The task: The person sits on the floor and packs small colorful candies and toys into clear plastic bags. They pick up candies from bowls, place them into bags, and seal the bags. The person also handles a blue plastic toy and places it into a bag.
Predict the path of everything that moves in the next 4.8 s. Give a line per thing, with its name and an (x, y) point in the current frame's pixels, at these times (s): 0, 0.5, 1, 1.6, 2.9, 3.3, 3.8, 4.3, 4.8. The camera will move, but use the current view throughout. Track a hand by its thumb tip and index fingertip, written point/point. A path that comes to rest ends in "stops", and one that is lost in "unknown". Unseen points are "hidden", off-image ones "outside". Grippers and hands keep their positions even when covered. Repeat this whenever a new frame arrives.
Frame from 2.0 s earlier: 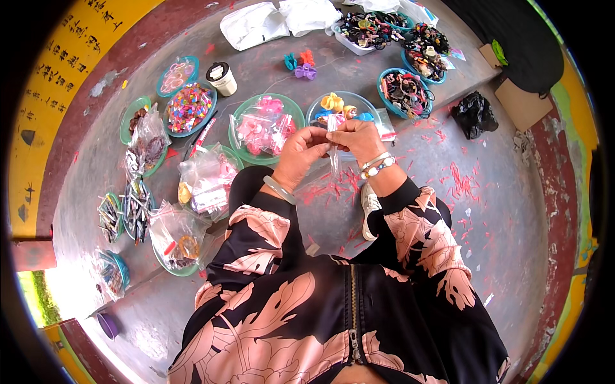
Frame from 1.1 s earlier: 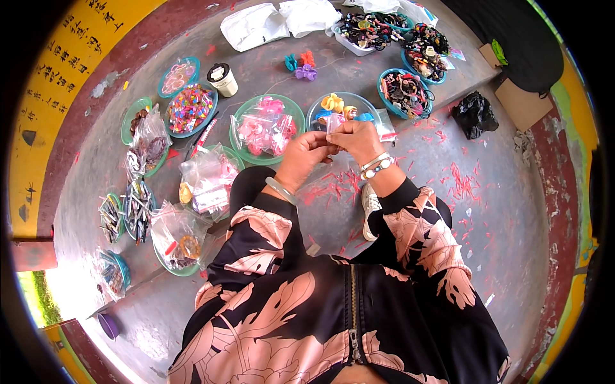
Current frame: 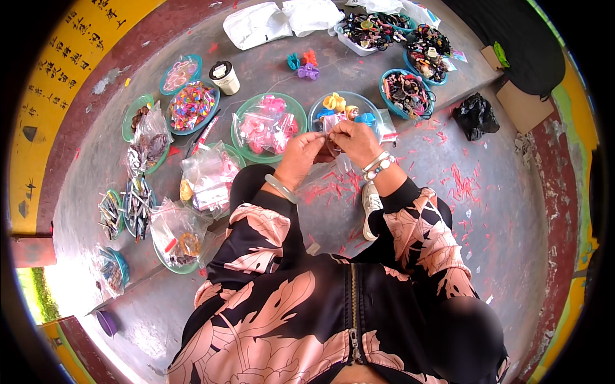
clear plastic bag: (337, 146) (336, 147) (332, 148) (327, 138) (331, 148) (343, 139) (343, 125) (346, 125) (350, 142)
left hand: (321, 138)/(332, 140) (325, 139)/(333, 143) (324, 141)/(325, 146) (319, 145)/(316, 150) (316, 143)/(319, 132) (326, 137)/(330, 124) (323, 117)/(326, 112) (336, 122)/(336, 118) (342, 132)/(344, 129)
right hand: (332, 135)/(332, 137) (332, 144)/(334, 142) (332, 141)/(335, 142) (341, 138)/(341, 128) (353, 141)/(350, 135) (356, 120)/(354, 126) (366, 128)/(362, 118) (343, 144)/(340, 137) (342, 154)/(339, 148)

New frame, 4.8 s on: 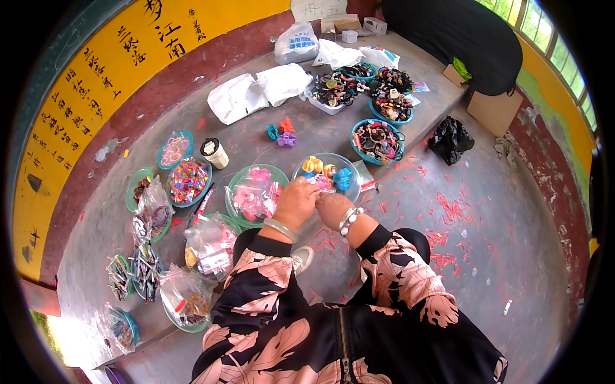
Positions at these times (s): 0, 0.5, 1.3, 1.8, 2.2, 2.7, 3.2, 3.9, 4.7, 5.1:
clear plastic bag: (326, 199) (324, 197) (321, 187) (328, 184) (315, 177) (324, 182) (325, 180) (321, 183) (322, 187) (316, 187)
left hand: (316, 192)/(318, 189) (324, 195)/(326, 190) (312, 196)/(309, 194) (329, 202)/(322, 202) (322, 203)/(315, 204) (328, 207)/(321, 209) (329, 205)/(324, 208) (334, 218)/(329, 220) (284, 165)/(289, 165) (282, 165)/(286, 166)
right hand: (322, 211)/(319, 206) (313, 209)/(307, 205) (317, 199)/(313, 186) (316, 194)/(309, 187) (315, 182)/(310, 174) (314, 178)/(307, 170) (313, 175)/(307, 169) (307, 182)/(306, 177) (317, 165)/(298, 167) (309, 175)/(289, 172)

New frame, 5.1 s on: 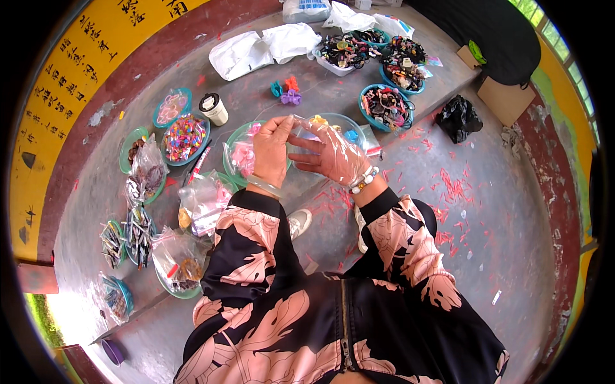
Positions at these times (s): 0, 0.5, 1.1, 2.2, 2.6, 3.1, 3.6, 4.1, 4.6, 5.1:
clear plastic bag: (325, 144) (301, 138) (320, 143) (300, 173) (318, 186) (317, 186) (319, 185) (335, 166) (330, 157) (328, 155)
bunch of pink and brown hair claw clips: hidden hidden hidden (323, 142) (323, 142) (324, 143) (326, 125) (331, 127) (320, 132) (324, 133)
left hand: (288, 119)/(293, 120) (256, 114)/(262, 118) (262, 118)/(259, 120) (292, 164)/(290, 163) (307, 176)/(307, 175) (309, 177)/(308, 176) (310, 176)/(310, 174) (324, 165)/(326, 160) (326, 159)/(334, 151) (327, 161)/(334, 153)
right hand: (319, 130)/(296, 126) (339, 136)/(309, 133) (338, 149)/(332, 133) (319, 167)/(310, 157) (329, 147)/(328, 152) (329, 147)/(330, 150) (341, 128)/(339, 126) (350, 136)/(353, 109) (337, 152)/(336, 113) (338, 156)/(340, 120)

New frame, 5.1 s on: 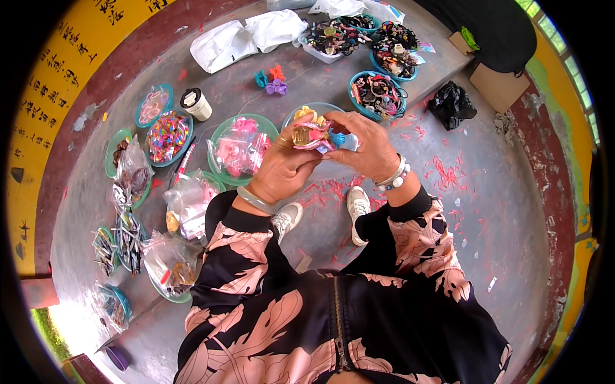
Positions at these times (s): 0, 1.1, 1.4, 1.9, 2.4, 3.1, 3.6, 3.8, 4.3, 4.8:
clear plastic bag: (317, 154) (308, 156) (309, 157) (309, 155) (312, 160) (313, 167) (314, 168) (313, 167) (314, 159) (314, 157)
bunch of pink and brown hair claw clips: (312, 135) (306, 138) (304, 143) (305, 147) (309, 149) (311, 157) (311, 153) (310, 153) (314, 153) (316, 154)
left hand: (317, 160)/(324, 152) (295, 138)/(294, 141) (293, 135)/(294, 141) (289, 141)/(289, 133) (292, 152)/(292, 136) (294, 163)/(296, 142) (291, 151)/(291, 142) (288, 147)/(288, 140) (294, 148)/(294, 140) (304, 154)/(306, 145)
right hand: (328, 155)/(330, 115) (325, 154)/(323, 115) (327, 158)/(321, 121) (332, 156)/(322, 125) (329, 157)/(321, 128) (330, 163)/(322, 137) (332, 159)/(323, 133) (330, 160)/(321, 133) (337, 156)/(327, 135) (334, 159)/(327, 143)

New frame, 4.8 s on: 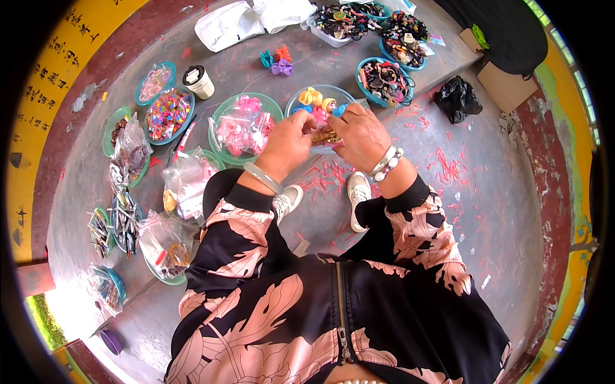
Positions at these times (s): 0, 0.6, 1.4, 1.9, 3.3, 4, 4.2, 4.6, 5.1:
clear plastic bag: (319, 137) (294, 108) (295, 112) (309, 123) (310, 121) (313, 131) (315, 127) (317, 130) (321, 132)
bunch of pink and brown hair claw clips: (324, 133) (318, 109) (315, 115) (318, 123) (327, 119) (324, 128) (322, 123) (321, 126) (325, 131)
left hand: (309, 134)/(312, 125) (308, 119)/(303, 113) (309, 122)/(301, 120) (298, 115)/(290, 116) (282, 111)/(283, 109) (312, 117)/(300, 105) (309, 117)/(293, 116) (304, 116)/(297, 116) (308, 120)/(301, 117)
right hand: (340, 141)/(334, 124) (321, 121)/(325, 115) (312, 134)/(327, 117) (313, 139)/(326, 115) (339, 127)/(333, 108) (330, 137)/(331, 114) (323, 140)/(328, 110) (325, 143)/(329, 114) (328, 144)/(330, 120)

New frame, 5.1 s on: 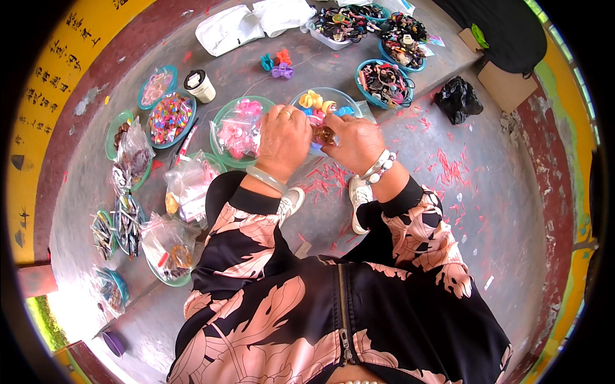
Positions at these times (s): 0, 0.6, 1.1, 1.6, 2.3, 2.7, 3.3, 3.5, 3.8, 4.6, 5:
clear plastic bag: (320, 134) (303, 91) (308, 80) (310, 85) (308, 96) (317, 110) (318, 130) (316, 133) (314, 134) (334, 124) (324, 114)
bunch of pink and brown hair claw clips: (325, 133) (320, 111) (321, 103) (319, 106) (311, 103) (318, 113) (318, 130) (316, 134) (314, 138) (334, 136) (330, 135)
left hand: (308, 123)/(301, 119) (287, 106)/(280, 106) (305, 112)/(299, 105) (311, 123)/(301, 101) (287, 110)/(288, 103) (304, 116)/(293, 107) (297, 124)/(298, 124) (293, 124)/(296, 124) (292, 125)/(294, 120) (326, 150)/(333, 131) (310, 114)/(320, 117)
right hand: (327, 146)/(329, 122) (331, 111)/(331, 114) (335, 104)/(331, 107) (339, 105)/(334, 110) (334, 107)/(337, 110) (337, 113)/(343, 114) (340, 121)/(345, 121) (337, 123)/(343, 124) (334, 127)/(338, 127) (360, 94)/(356, 98) (364, 89)/(348, 92)

